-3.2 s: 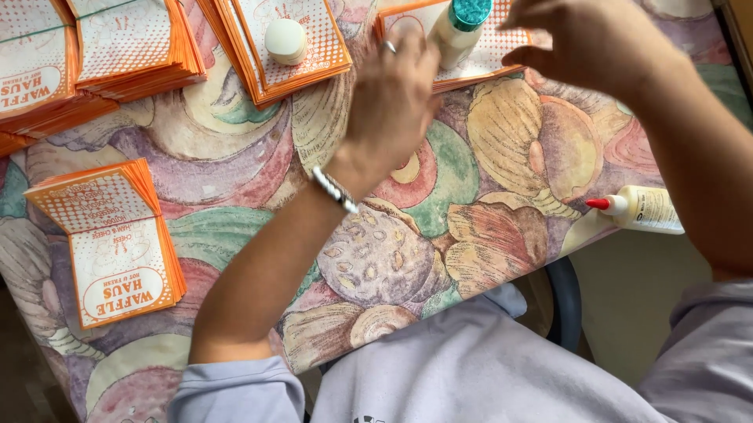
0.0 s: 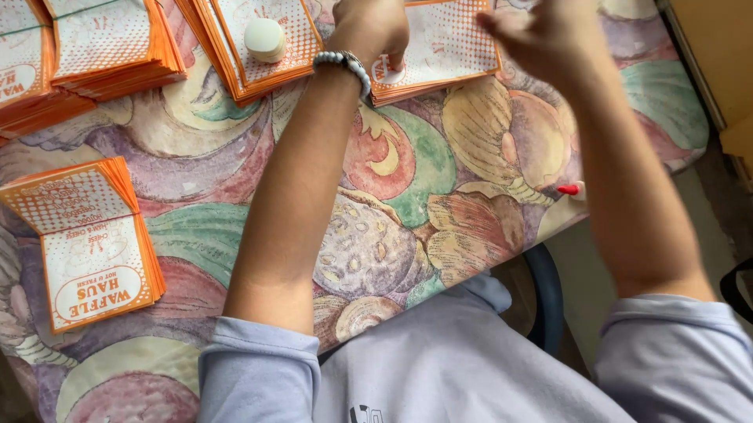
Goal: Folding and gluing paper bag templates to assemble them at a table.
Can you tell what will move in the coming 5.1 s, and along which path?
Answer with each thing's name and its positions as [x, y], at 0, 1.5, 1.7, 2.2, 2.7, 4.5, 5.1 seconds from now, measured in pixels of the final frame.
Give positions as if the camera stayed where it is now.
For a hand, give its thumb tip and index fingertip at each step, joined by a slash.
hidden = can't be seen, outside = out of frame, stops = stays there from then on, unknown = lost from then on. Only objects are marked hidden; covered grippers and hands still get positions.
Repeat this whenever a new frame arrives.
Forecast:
stack of orange and white paper bags: [438, 45] [464, 27] [466, 30] [462, 28] [461, 48] [487, 45] [487, 45]
thin stack of Waffle Haus bag templates: [261, 26] [261, 26] [261, 26] [261, 26] [261, 26] [261, 26] [258, 63]
right hand: [474, 19]/[538, 34] [496, 44]/[521, 5] [507, 46]/[532, 16] [505, 37]/[520, 15] [513, 45]/[548, 34] [331, 44]/[332, 19] [279, 73]/[270, 71]

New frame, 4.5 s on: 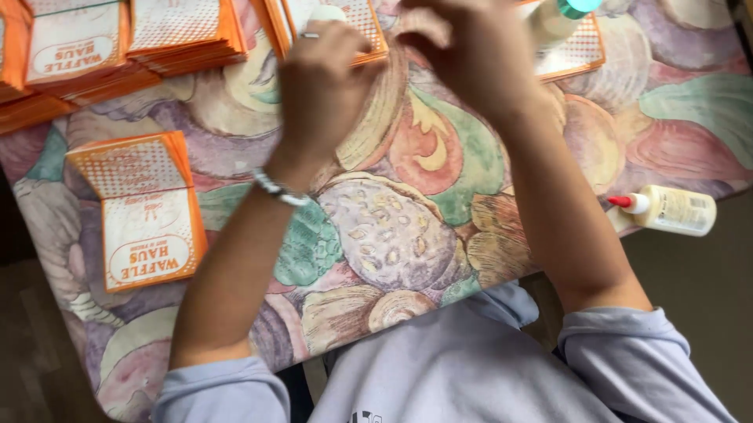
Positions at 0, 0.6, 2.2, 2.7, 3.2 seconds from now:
small white jar: [327, 16] [327, 16] hidden [333, 46] hidden
thin stack of Waffle Haus bag templates: [338, 16] [319, 47] [317, 54] [330, 62] [350, 74]
left hand: [392, 67]/[369, 54] [310, 85]/[299, 69] [302, 60]/[309, 60] unknown
right hand: [399, 31]/[405, 6] [339, 59]/[330, 56] unknown

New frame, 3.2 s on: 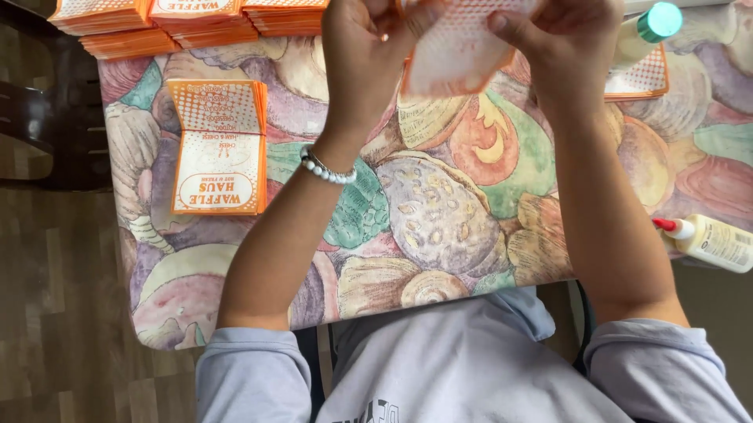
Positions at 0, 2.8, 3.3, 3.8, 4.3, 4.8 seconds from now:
thin stack of Waffle Haus bag templates: [461, 38] [425, 40] [548, 100] [548, 156] [509, 146] [491, 133]
single Waffle Haus bag template: hidden hidden hidden hidden [510, 144] [490, 132]
left hand: [441, 7]/[423, 2] [408, 1]/[387, 15] [525, 103]/[514, 93] [524, 143]/[528, 144] [490, 224]/[520, 142] [484, 203]/[490, 165]

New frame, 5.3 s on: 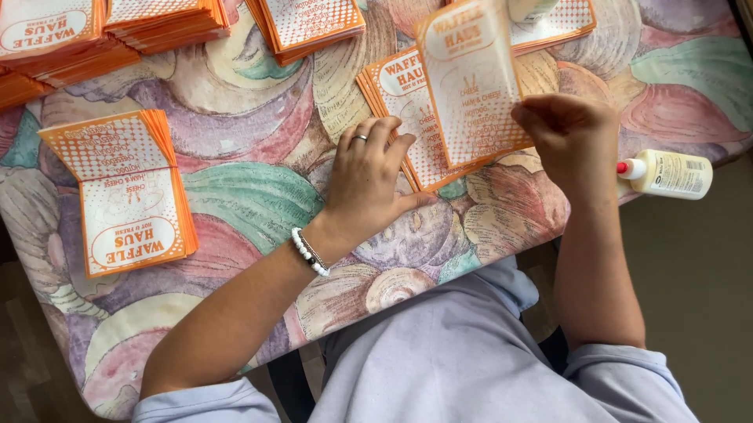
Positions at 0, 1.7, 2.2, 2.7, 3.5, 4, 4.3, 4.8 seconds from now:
single Waffle Haus bag template: [473, 82] [460, 137] [467, 138] stops
white glue bottle with red nozzle: [668, 174] [661, 174] [694, 184] [738, 197] [529, 212] [516, 226] [508, 238] [510, 233]
left hand: [435, 200]/[411, 139] [428, 199]/[460, 165] [445, 206]/[486, 170] [449, 210]/[488, 178] [438, 220]/[484, 188] stops
right hand: [516, 112]/[519, 105] [664, 214]/[652, 146] unknown

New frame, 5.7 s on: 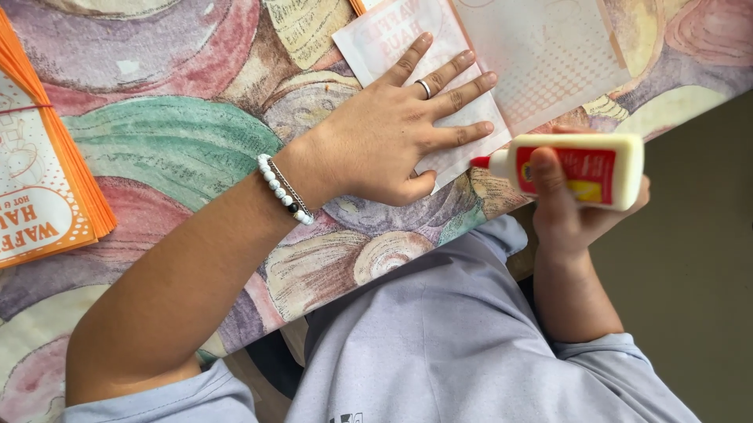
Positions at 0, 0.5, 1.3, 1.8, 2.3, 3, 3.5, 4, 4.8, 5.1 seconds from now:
single Waffle Haus bag template: [479, 59] [478, 59] [481, 68] [466, 104] [492, 77] stops
white glue bottle with red nozzle: [569, 169] [601, 156] [691, 145] [737, 166] [611, 200] [591, 204] [606, 199] [650, 184] [642, 182] [667, 171]
left hand: [435, 176]/[494, 130] [434, 179]/[495, 129] [457, 186]/[498, 127] [496, 168]/[539, 109] [497, 186]/[530, 147] [467, 194]/[504, 148] stops
right hand: [551, 149]/[624, 171] [577, 136]/[650, 156] [686, 122]/[737, 118] outside/[738, 132] [578, 183]/[653, 192] [554, 188]/[633, 207] [574, 179]/[652, 205] [622, 161]/[688, 194] [620, 160]/[682, 191] [644, 149]/[707, 176]

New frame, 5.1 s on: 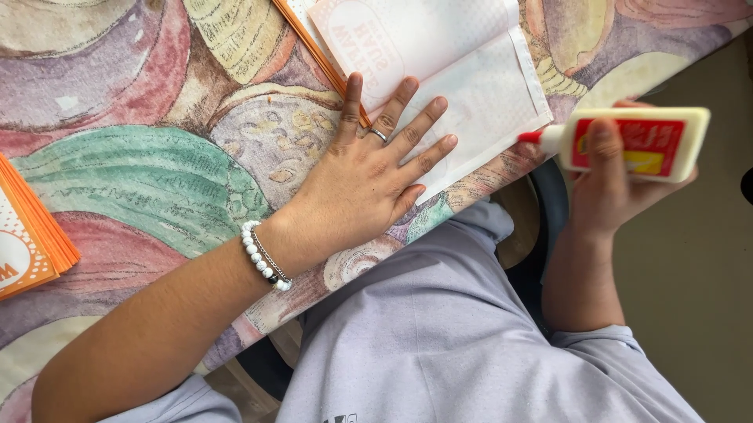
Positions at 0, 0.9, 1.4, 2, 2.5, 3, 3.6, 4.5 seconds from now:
single Waffle Haus bag template: [435, 73] [434, 73] [434, 73] [432, 72] [431, 73] [433, 77] [435, 80] [494, 226]
white glue bottle with red nozzle: [628, 143] [618, 148] [636, 142] [620, 160] [638, 135] [674, 104] [674, 65] [719, 83]
left hand: [429, 191]/[460, 140] [428, 193]/[460, 141] [427, 194]/[461, 139] [427, 193]/[458, 138] [426, 192]/[456, 140] [423, 190]/[453, 141] [409, 183]/[433, 177] [389, 85]/[412, 121]
right hand: [603, 123]/[667, 144] [604, 124]/[666, 143] [615, 120]/[667, 138] [595, 141]/[655, 166] [612, 117]/[672, 140] [667, 82]/[665, 72] [650, 25]/[662, 1] [568, 124]/[523, 159]

